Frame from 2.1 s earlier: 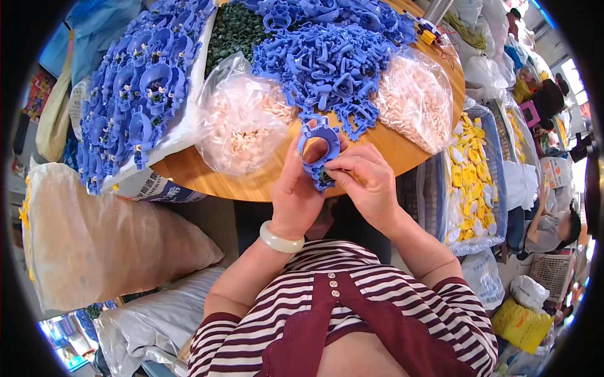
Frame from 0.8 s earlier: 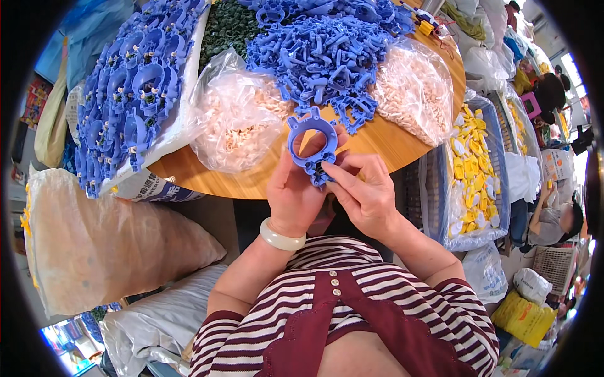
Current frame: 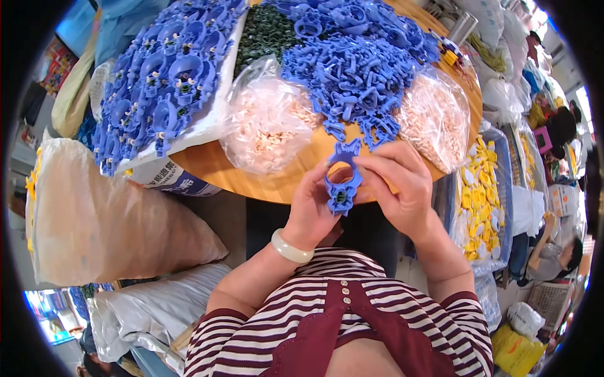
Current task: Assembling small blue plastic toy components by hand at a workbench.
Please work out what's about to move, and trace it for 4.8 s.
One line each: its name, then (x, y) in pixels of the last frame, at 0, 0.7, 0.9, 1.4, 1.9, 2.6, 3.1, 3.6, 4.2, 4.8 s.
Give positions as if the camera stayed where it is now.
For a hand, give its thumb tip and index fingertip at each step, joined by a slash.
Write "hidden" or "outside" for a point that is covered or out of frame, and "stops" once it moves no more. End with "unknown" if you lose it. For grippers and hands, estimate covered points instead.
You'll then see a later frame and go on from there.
blue ring-shaped toy body shell: (343, 179) (260, 181) (258, 186) (285, 187) (312, 178) (317, 179) (320, 180) stops
small dark green plastic insert: (341, 198) (260, 199) (259, 205) (286, 207) (312, 201) hidden hidden hidden hidden hidden
small pale pink plastic peg: hidden hidden hidden (318, 129) (313, 195) (312, 196) (316, 195) (319, 198) stops
left hand: (320, 162)/(350, 155) (233, 169)/(252, 150) (228, 176)/(252, 154) (250, 174)/(295, 158) (277, 169)/(312, 156) (296, 173)/(315, 146) (296, 180)/(314, 145) (304, 186)/(315, 140) (305, 197)/(318, 145) (299, 188)/(321, 145)
right hand: (366, 170)/(361, 158) (300, 125)/(296, 117) (281, 129)/(279, 124) (322, 133)/(319, 127) (329, 201)/(318, 192) (323, 196)/(321, 192) (326, 195)/(330, 192) (328, 201)/(334, 203) (327, 209)/(337, 209) (326, 207)/(332, 202)

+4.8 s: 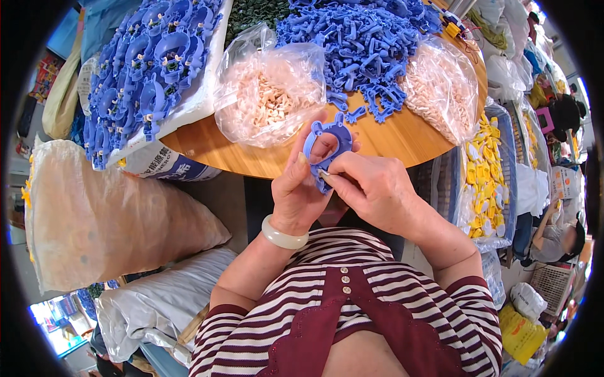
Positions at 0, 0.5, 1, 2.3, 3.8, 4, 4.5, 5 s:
blue ring-shaped toy body shell: (327, 155) (328, 161) (338, 160) (368, 167) (360, 167) (366, 169) (372, 170) (369, 178)
small dark green plastic insert: hidden hidden (335, 183) (359, 185) (355, 188) (358, 185) (360, 189) (360, 199)
small pale pink plastic peg: (322, 173) (324, 179) (324, 174) hidden hidden (355, 173) (355, 176) (353, 187)
left hand: (301, 160)/(323, 114) (305, 167)/(323, 118) (303, 140)/(347, 134) (356, 167)/(358, 149) (348, 190)/(344, 164) (348, 189)/(344, 162) (350, 187)/(349, 162) (338, 178)/(344, 162)
right hand: (332, 181)/(338, 176) (334, 181)/(336, 178) (357, 137)/(360, 119) (381, 142)/(387, 144) (373, 181)/(359, 173) (378, 176)/(374, 164) (388, 149)/(388, 138) (384, 156)/(385, 145)

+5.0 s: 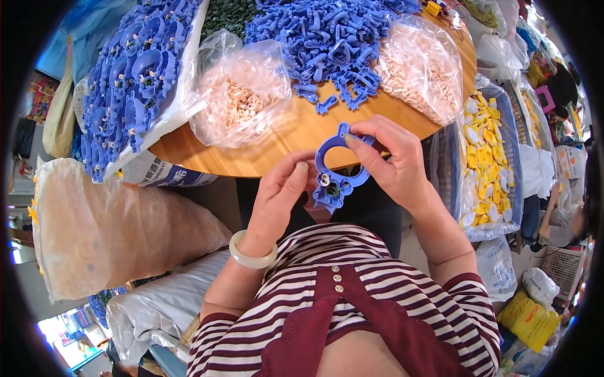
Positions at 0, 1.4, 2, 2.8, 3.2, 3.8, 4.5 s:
blue ring-shaped toy body shell: (340, 168) (326, 152) (330, 144) stops
small dark green plastic insert: (332, 190) hidden (331, 166) (332, 160) (330, 161) stops
small pale pink plastic peg: (324, 179) (323, 172) (321, 161) stops
small pale pink plastic peg: hidden hidden hidden (400, 113) (383, 124) (389, 123) (342, 153)
left hand: (307, 171)/(316, 154) (310, 163)/(318, 126) (305, 143)/(324, 123) (304, 138)/(323, 119) (301, 138)/(320, 119) (305, 138)/(325, 117) (299, 138)/(329, 119)
right hand: (352, 143)/(352, 132) (333, 175)/(336, 166) (437, 85)/(435, 77) (415, 120)/(414, 117) (402, 130)/(395, 121) (399, 126)/(389, 120) (365, 149)/(350, 142)

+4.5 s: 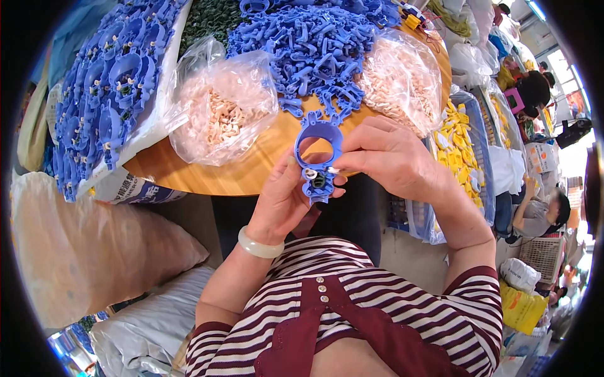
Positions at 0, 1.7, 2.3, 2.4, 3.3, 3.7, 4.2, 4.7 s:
blue ring-shaped toy body shell: (318, 159) (323, 165) (322, 167) (322, 168) (321, 167) (336, 173) (350, 162) (344, 174)
small dark green plastic insert: (320, 181) hidden hidden hidden hidden (330, 198) (326, 188) (321, 179)
small pale pink plastic peg: (310, 174) (319, 184) (322, 186) (322, 187) (317, 186) (321, 186) hidden hidden
small pale pink plastic peg: (333, 170) (333, 175) (332, 176) (332, 177) (328, 179) (342, 191) hidden hidden
left hand: (288, 155)/(315, 135) (306, 171)/(315, 139) (307, 182)/(309, 141) (309, 182)/(310, 141) (303, 176)/(315, 145) (303, 167)/(336, 152) (344, 217)/(356, 190) (300, 167)/(313, 149)
right hand: (356, 165)/(343, 160) (343, 185)/(344, 175) (342, 182)/(347, 177) (342, 182)/(346, 177) (339, 182)/(339, 177) (344, 151)/(341, 122) (350, 139)/(344, 132) (360, 162)/(361, 165)

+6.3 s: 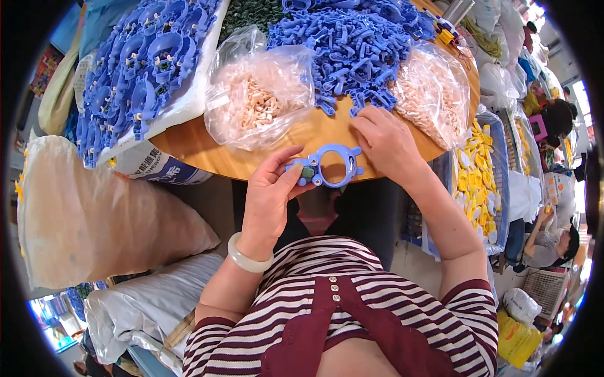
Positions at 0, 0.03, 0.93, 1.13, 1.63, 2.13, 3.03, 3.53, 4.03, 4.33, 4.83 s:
blue ring-shaped toy body shell: (327, 167) (326, 167) (340, 171) (340, 170) (343, 169) (346, 170) (350, 170) (337, 160) (335, 153) stops
small dark green plastic insert: (308, 172) (308, 173) (330, 179) (331, 179) hidden hidden hidden (319, 165) (320, 162) (320, 163) (324, 166)
small blue toy arm: (357, 111) (357, 111) (348, 183) (348, 182) (351, 178) (354, 178) (350, 171) (333, 151) (331, 147) (331, 150) (336, 155)
small blue toy arm: hidden hidden hidden hidden hidden hidden hidden (356, 104) (364, 171) (346, 183) (344, 181)
left hand: (298, 167)/(301, 148) (298, 166)/(302, 148) (324, 175)/(324, 151) (324, 177)/(323, 153) (328, 178)/(328, 153) (334, 184)/(331, 157) (331, 180)/(333, 154) (307, 159)/(307, 140) (311, 157)/(309, 137) (309, 158)/(306, 136) (315, 162)/(312, 140)
right hand: (357, 131)/(356, 125) (360, 132)/(358, 126) (359, 184)/(361, 175) (360, 183)/(360, 175) (359, 182)/(362, 171) (357, 183)/(362, 174) (351, 190)/(355, 155) (363, 112)/(363, 105) (371, 180)/(364, 167) (355, 190)/(350, 179) (351, 187)/(350, 175)

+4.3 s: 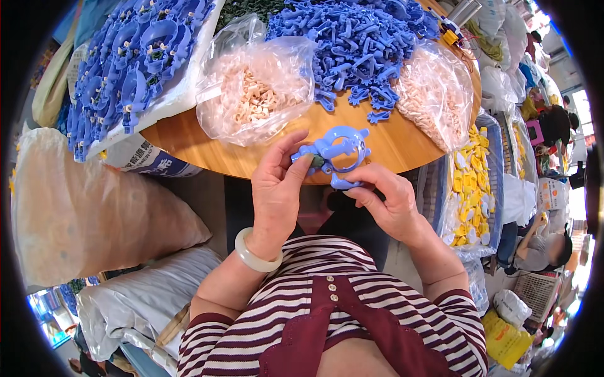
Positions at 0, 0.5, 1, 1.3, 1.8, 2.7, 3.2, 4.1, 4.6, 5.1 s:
blue ring-shaped toy body shell: (333, 151) (336, 153) (336, 154) (338, 155) (340, 155) (341, 161) (104, 64) (89, 89) (122, 28) (122, 28)
small blue toy arm: (329, 148) (335, 153) (337, 156) (339, 158) (342, 160) hidden hidden hidden hidden hidden
left hand: (306, 156)/(303, 132) (312, 161)/(309, 136) (315, 162)/(313, 139) (319, 164)/(316, 140) (318, 162)/(315, 139) (324, 162)/(321, 136) (75, 93)/(76, 76) (92, 106)/(79, 89) (204, 138)/(215, 125) (327, 163)/(335, 153)
right hand: (352, 190)/(348, 179) (349, 188)/(348, 175) (351, 188)/(346, 177) (353, 183)/(349, 172) (350, 185)/(359, 166) (346, 169)/(351, 124) (366, 112)/(362, 105) (369, 125)/(369, 120) (384, 77)/(382, 71) outside

